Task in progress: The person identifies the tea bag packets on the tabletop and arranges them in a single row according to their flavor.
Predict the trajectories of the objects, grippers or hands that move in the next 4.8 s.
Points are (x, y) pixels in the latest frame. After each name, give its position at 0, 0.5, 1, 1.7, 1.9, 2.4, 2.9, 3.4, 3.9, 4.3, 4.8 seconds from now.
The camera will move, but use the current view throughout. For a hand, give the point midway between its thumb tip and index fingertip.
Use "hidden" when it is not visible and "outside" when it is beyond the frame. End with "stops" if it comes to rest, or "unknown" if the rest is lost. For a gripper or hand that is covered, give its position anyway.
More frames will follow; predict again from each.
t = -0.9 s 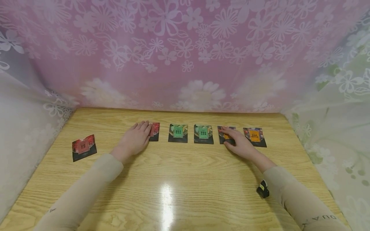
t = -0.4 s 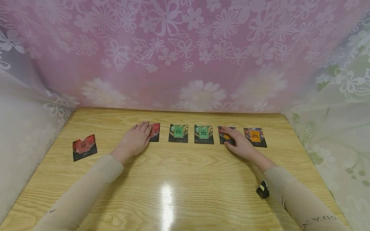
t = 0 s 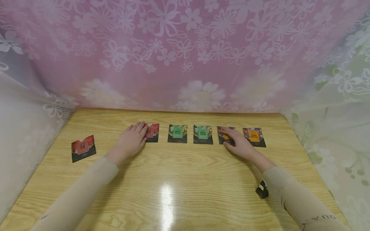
red and black tea bag packet: (83, 149) (83, 149) (83, 149) (84, 148) (85, 148) (90, 145) (101, 139) (112, 136) (121, 133) stops
left hand: (151, 132) (135, 135) (111, 137) (92, 146) (92, 146) (100, 144) (111, 140) (122, 135) (130, 132) stops

